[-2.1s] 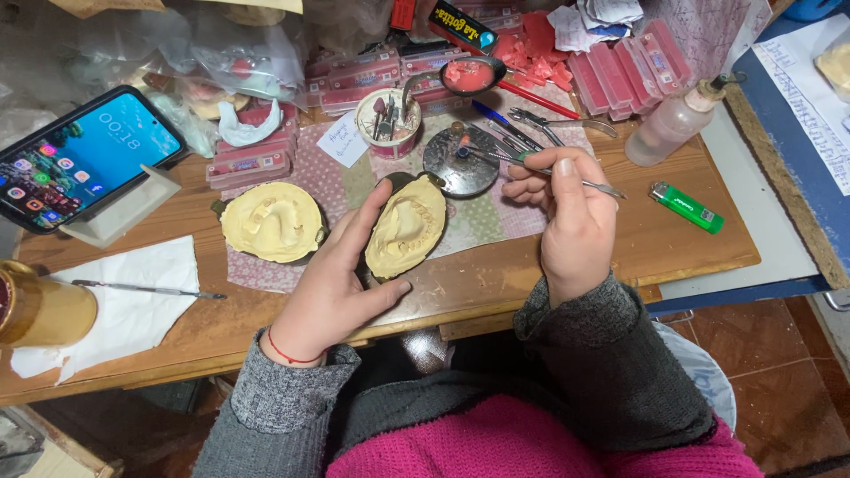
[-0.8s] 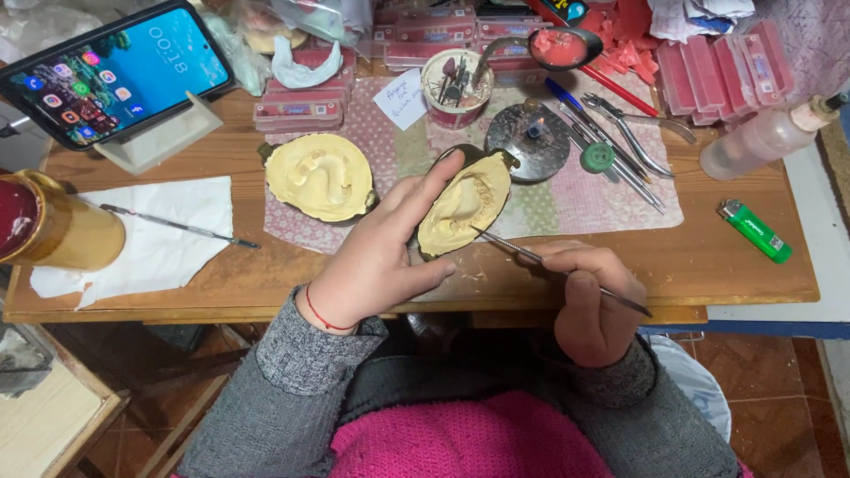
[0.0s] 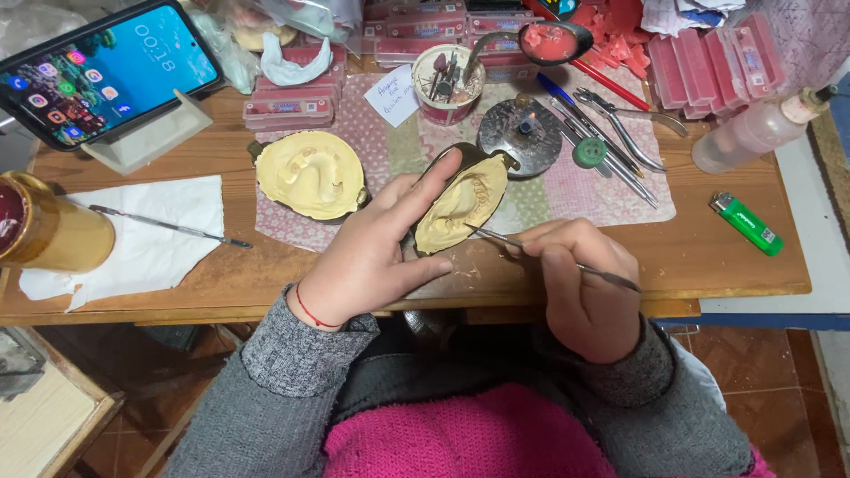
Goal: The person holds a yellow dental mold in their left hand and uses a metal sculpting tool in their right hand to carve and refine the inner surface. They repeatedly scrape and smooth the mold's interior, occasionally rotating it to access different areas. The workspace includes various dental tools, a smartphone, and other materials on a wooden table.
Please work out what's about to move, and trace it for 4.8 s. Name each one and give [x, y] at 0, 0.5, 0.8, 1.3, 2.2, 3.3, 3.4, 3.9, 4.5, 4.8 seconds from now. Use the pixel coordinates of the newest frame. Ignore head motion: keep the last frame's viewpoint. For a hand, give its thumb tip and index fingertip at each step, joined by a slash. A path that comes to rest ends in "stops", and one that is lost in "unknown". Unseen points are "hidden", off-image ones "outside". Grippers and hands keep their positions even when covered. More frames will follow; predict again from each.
yellow dental mold: [462, 204] [462, 203] [462, 203] [457, 199] [456, 199] [450, 197] [450, 198] [451, 202] [445, 188] [439, 194]
metal sculpting tool: [551, 256] [538, 232] [539, 226] [537, 244] [543, 207] [545, 240] [546, 240] [558, 244] [633, 145] [625, 151]
left hand: [447, 274]/[454, 152] [449, 272]/[454, 151] [450, 272]/[453, 150] [447, 269]/[447, 147] [443, 268]/[444, 150] [435, 265]/[430, 145] [434, 267]/[430, 146] [431, 269]/[433, 152] [442, 263]/[417, 132] [442, 271]/[417, 134]
right hand: [554, 240]/[535, 248] [517, 213]/[514, 235] [521, 202]/[512, 223] [527, 239]/[502, 242] [527, 194]/[504, 209] [544, 239]/[508, 234] [546, 239]/[510, 235] [559, 242]/[522, 239] [642, 129]/[606, 133] [639, 133]/[599, 132]

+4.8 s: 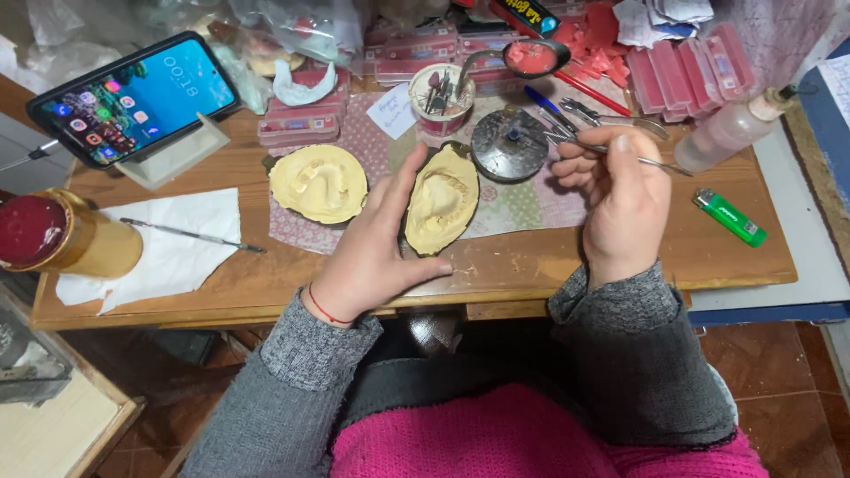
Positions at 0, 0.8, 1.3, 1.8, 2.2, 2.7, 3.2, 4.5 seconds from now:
left hand: [447, 272]/[418, 145] [457, 265]/[434, 141] [451, 263]/[435, 143] stops

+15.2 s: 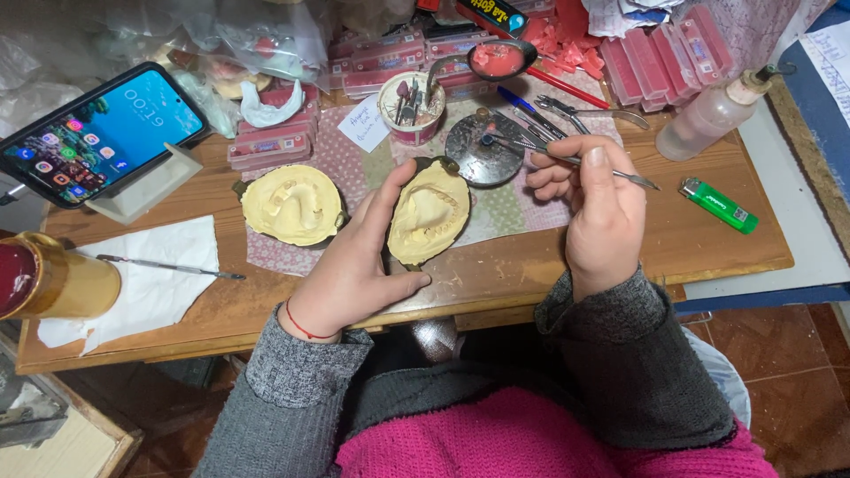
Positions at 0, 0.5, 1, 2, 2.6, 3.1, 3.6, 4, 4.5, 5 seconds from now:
metal sculpting tool: [575, 162] [576, 161] [576, 161] [576, 162] [577, 160] [523, 271] [519, 271] [515, 271] [494, 232] [494, 244]
right hand: [599, 148]/[560, 148] [599, 149]/[560, 149] [599, 149]/[561, 148] [599, 149]/[561, 148] [602, 149]/[562, 146] [546, 271]/[519, 262] [534, 267]/[509, 264] [517, 257]/[500, 263] [471, 218]/[475, 242] [477, 222]/[464, 235]

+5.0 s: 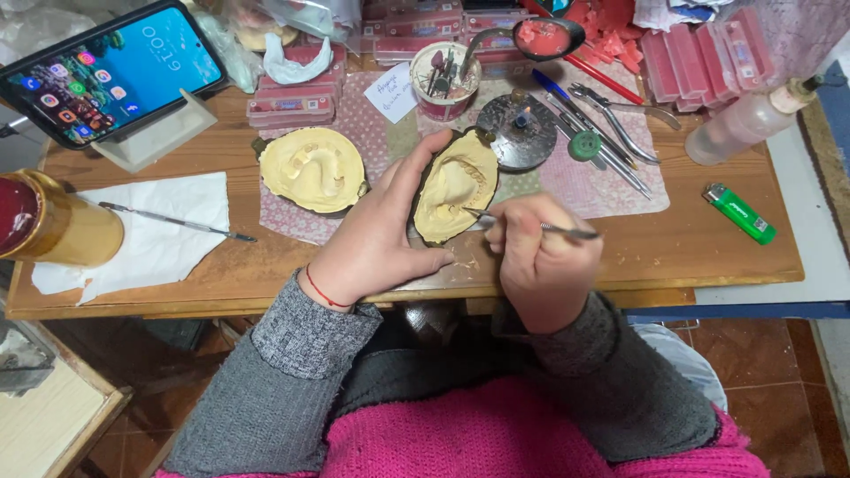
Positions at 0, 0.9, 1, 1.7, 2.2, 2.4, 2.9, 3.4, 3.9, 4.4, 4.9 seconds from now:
metal sculpting tool: [531, 223] [533, 218] [534, 210] [555, 196] [558, 224] [563, 231] [566, 232] [655, 156] [618, 142] [610, 144] [608, 144]
left hand: [448, 256]/[444, 130] [450, 256]/[440, 127] [451, 256]/[440, 127] [450, 254]/[438, 126] [446, 257]/[442, 133] [445, 258]/[445, 134] [441, 259]/[446, 137] [442, 255]/[438, 131] [451, 253]/[439, 121] [454, 250]/[436, 127] [452, 252]/[428, 123]
right hand: [518, 198]/[499, 212] [514, 215]/[496, 212] [517, 206]/[499, 207] [541, 179]/[524, 208] [556, 219]/[516, 217] [560, 229]/[523, 225] [571, 230]/[536, 235] [655, 137]/[615, 142] [648, 127]/[600, 127] [640, 129]/[592, 125] [639, 131]/[593, 125]

